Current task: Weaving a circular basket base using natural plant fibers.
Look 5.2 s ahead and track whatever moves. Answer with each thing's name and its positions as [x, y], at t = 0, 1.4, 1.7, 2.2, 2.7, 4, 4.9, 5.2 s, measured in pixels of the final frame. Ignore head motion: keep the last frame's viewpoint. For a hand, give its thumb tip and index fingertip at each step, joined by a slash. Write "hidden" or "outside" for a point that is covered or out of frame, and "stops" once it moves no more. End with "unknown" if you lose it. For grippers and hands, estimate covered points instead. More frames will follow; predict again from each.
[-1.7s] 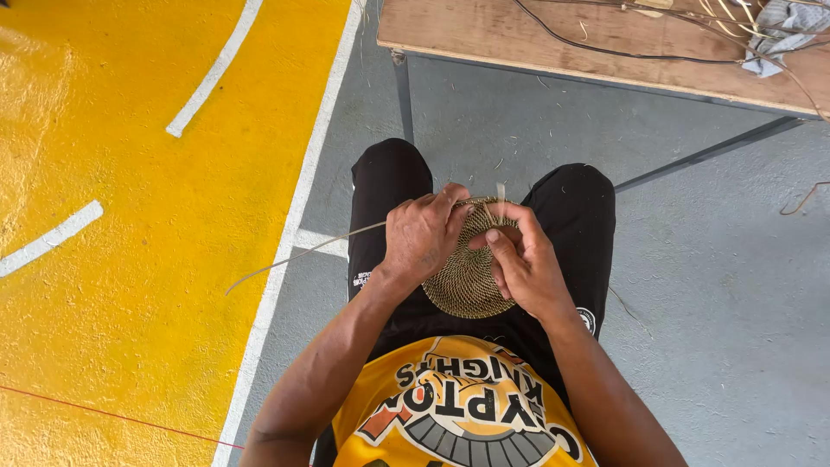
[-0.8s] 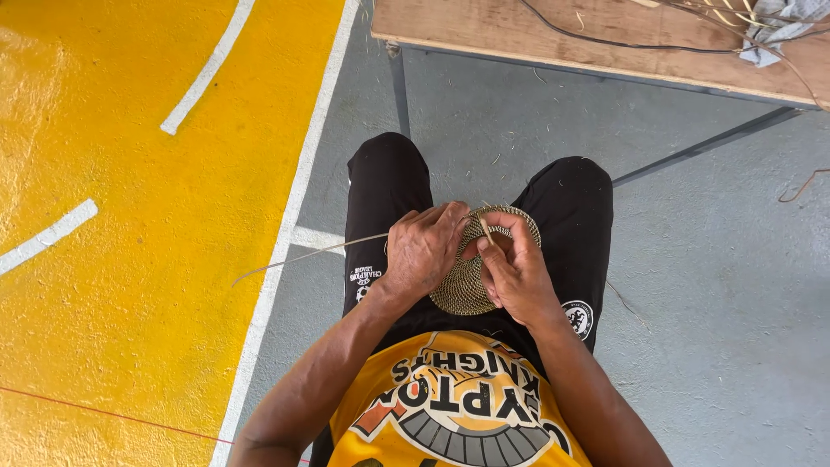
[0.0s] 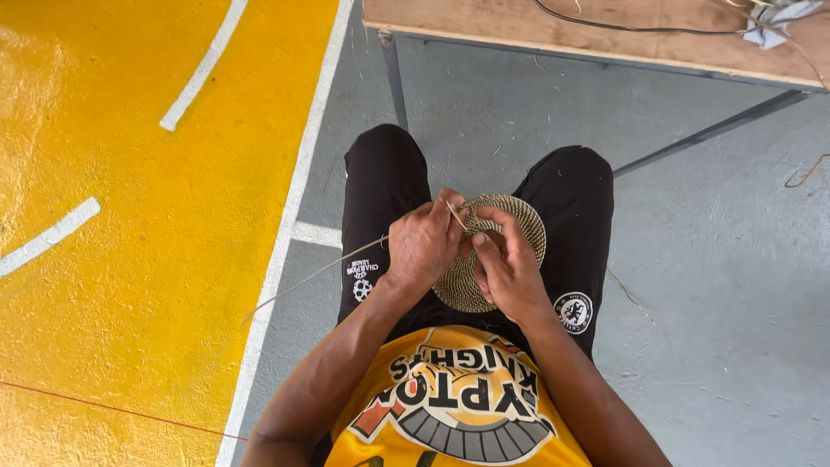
round woven fiber basket base: [488, 253] [501, 254] [492, 260] [464, 277] stops
awl with blue handle: [481, 256] [476, 251] [490, 270] [528, 249] [534, 250] [530, 244] [525, 235] [514, 240]
left hand: [462, 210]/[454, 201] [465, 222]/[442, 193] [466, 220]/[450, 197] [472, 236]/[455, 218] [455, 254]/[420, 252] [433, 222]/[407, 216] [457, 213]/[454, 213] [474, 214]/[469, 211]
right hand: [477, 239]/[475, 216] [473, 243]/[474, 220] [483, 243]/[476, 222] [498, 236]/[502, 228] [502, 237]/[513, 240] [497, 238]/[498, 226] [493, 230]/[498, 227] [489, 222]/[491, 216]

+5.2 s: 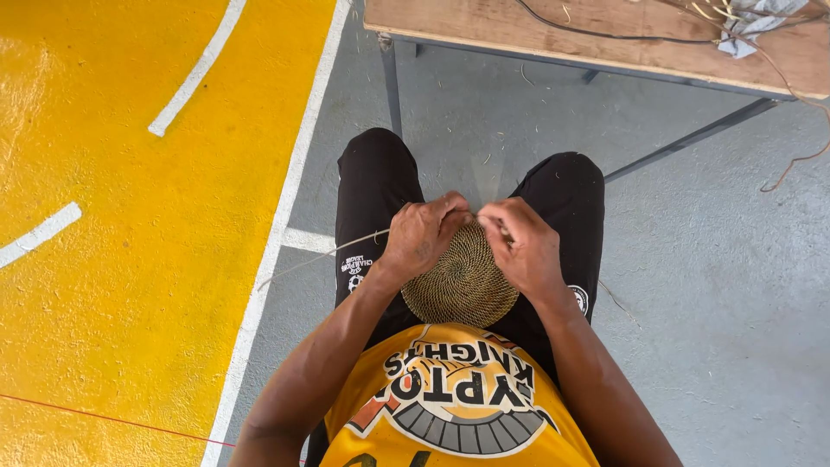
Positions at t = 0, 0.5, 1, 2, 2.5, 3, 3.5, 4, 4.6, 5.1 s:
awl with blue handle: [507, 237] [542, 212] [518, 205] [510, 207] [513, 212] [523, 241] [524, 239] [524, 232] [521, 204] [522, 202]
left hand: [468, 213]/[463, 211] [466, 219]/[453, 222] [457, 221]/[454, 220] [463, 225]/[456, 222] [470, 222]/[460, 220] [469, 222]/[448, 215] [466, 216]/[458, 217] [473, 220]/[469, 218] [471, 226]/[492, 215] [469, 222]/[484, 210]
right hand: [483, 221]/[485, 215] [511, 193]/[521, 179] [490, 195]/[487, 187] [478, 215]/[478, 213] [484, 215]/[481, 216] [491, 228]/[498, 229] [494, 228]/[495, 222] [494, 218]/[498, 215] [494, 200]/[493, 199] [482, 230]/[486, 226]

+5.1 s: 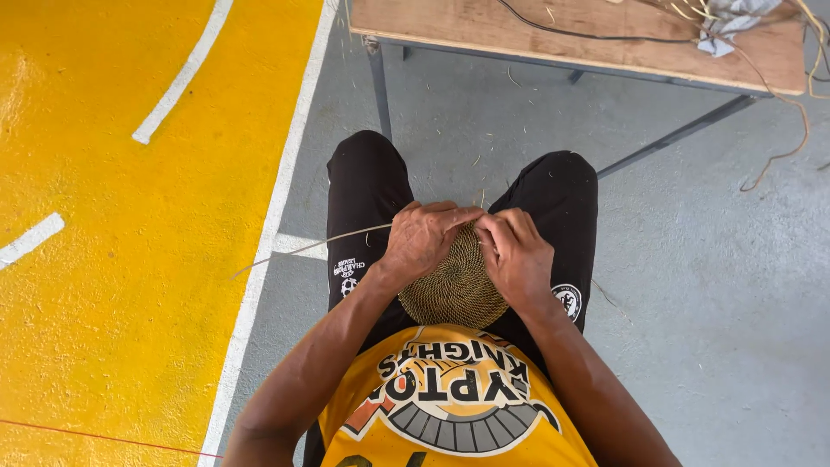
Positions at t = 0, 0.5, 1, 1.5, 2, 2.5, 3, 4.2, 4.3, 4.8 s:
left hand: [464, 221]/[478, 209] [461, 216]/[454, 213] [465, 221]/[461, 215] [454, 215]/[460, 209] [458, 215]/[453, 216] [448, 219]/[469, 204] [452, 221]/[466, 210] [464, 220]/[449, 220] stops
right hand: [477, 228]/[481, 225] [475, 231]/[479, 224] [483, 186]/[493, 168] [485, 188]/[483, 179] [492, 191]/[492, 189] [484, 206]/[480, 205] [467, 230]/[472, 223] [479, 195]/[475, 187] [482, 192]/[479, 187] [479, 204]/[477, 200]

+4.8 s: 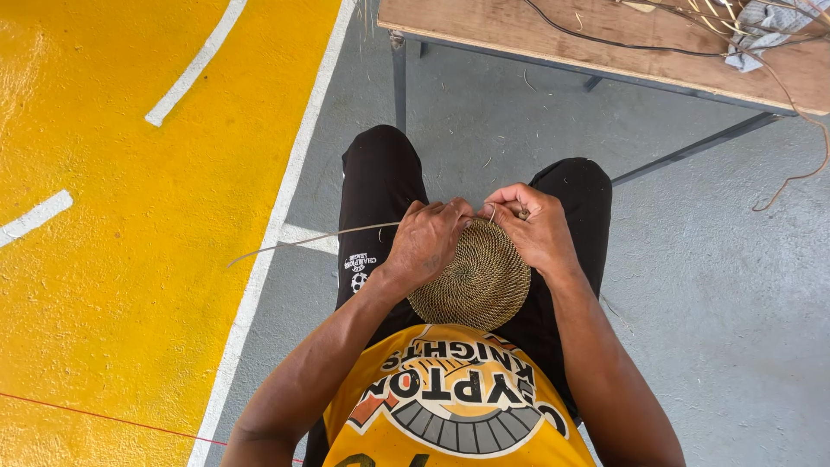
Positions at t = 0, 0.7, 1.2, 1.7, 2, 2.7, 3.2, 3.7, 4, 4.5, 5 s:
round woven fiber basket base: [469, 272] [467, 273] [464, 274] [465, 276] [468, 273] [472, 272] [471, 273] [473, 272] [474, 274] [459, 252] [483, 245]
awl with blue handle: [523, 214] hidden hidden hidden hidden [527, 215] [525, 215] [540, 226] [548, 233] [560, 243] [478, 248]
left hand: [467, 219]/[462, 221] [463, 218]/[464, 216] [467, 219]/[462, 215] [471, 222]/[460, 220] [459, 220]/[464, 213] [466, 221]/[467, 217] [467, 220]/[466, 216] [470, 220]/[467, 216] [470, 223]/[466, 218] [439, 200]/[429, 196] [455, 203]/[445, 196]
right hand: [492, 208]/[490, 204] [477, 235]/[482, 224] [474, 250]/[483, 226] [490, 224]/[490, 219] [494, 194]/[492, 182] [495, 205]/[492, 199] [494, 209]/[491, 204] [492, 212]/[485, 213] [489, 214]/[482, 216] [543, 234]/[549, 227] [473, 246]/[474, 226]

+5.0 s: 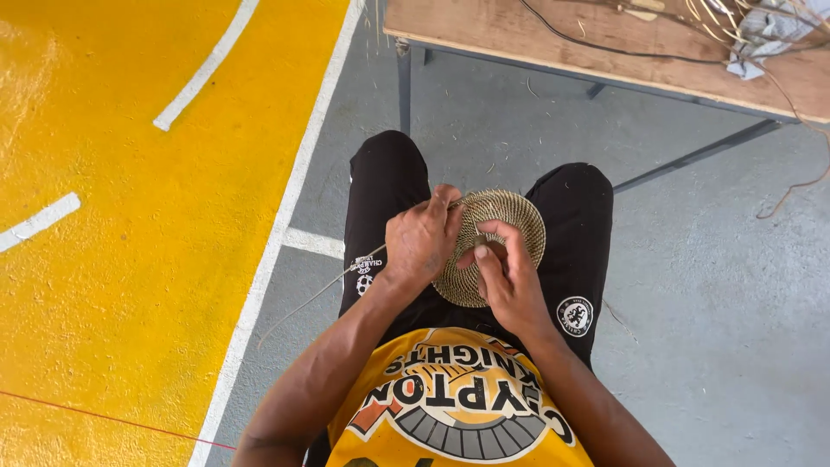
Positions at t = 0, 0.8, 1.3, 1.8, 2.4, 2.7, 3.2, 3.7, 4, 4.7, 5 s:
round woven fiber basket base: [488, 248] [502, 240] [503, 239] [504, 244] [504, 246] [504, 244] [504, 244] [505, 245] [505, 249] [477, 247] [468, 268]
awl with blue handle: [482, 250] [482, 264] [483, 262] [477, 260] hidden hidden hidden hidden hidden [520, 244] [532, 234]
left hand: [459, 205]/[450, 197] [463, 212]/[453, 208] [466, 212]/[454, 207] [466, 215]/[454, 208] [463, 219]/[454, 214] [463, 218]/[453, 213] [464, 220]/[460, 207] [461, 219]/[459, 205] [463, 225]/[461, 208] [455, 206]/[456, 188] [474, 224]/[475, 209]
right hand: [478, 248]/[479, 228] [487, 237]/[473, 219] [478, 235]/[476, 209] [471, 244]/[472, 215] [475, 244]/[471, 214] [473, 242]/[471, 218] [472, 246]/[469, 219] [475, 245]/[468, 218] [468, 252]/[468, 222] [512, 250]/[512, 232] [504, 230]/[512, 219]

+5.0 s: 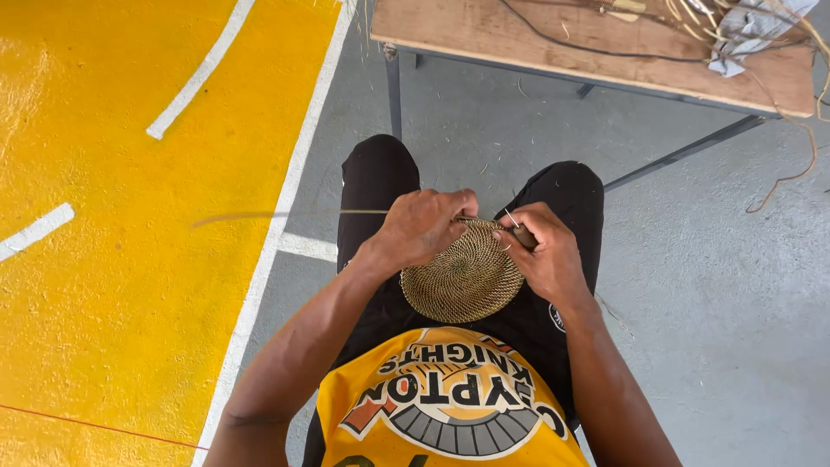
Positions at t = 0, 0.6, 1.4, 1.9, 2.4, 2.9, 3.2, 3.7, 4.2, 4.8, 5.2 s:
awl with blue handle: [523, 235] [532, 245] [529, 230] [533, 206] [530, 211] [526, 219] [527, 219] [526, 217] [497, 248] [487, 243] [490, 253]
left hand: [466, 227]/[467, 213] [480, 226]/[455, 224] [478, 225]/[476, 223] [487, 232]/[468, 224] [475, 222]/[468, 219] [473, 223]/[469, 219] [473, 224]/[468, 223] [472, 222]/[467, 224] [466, 219]/[461, 221] [463, 219]/[457, 216] [471, 217]/[464, 216]
right hand: [495, 232]/[502, 220] [503, 236]/[510, 234] [506, 216]/[510, 219] [503, 197]/[512, 182] [500, 205]/[499, 201] [496, 217]/[494, 209] [496, 222]/[494, 218] [493, 222]/[490, 218] [479, 233]/[484, 225] stops

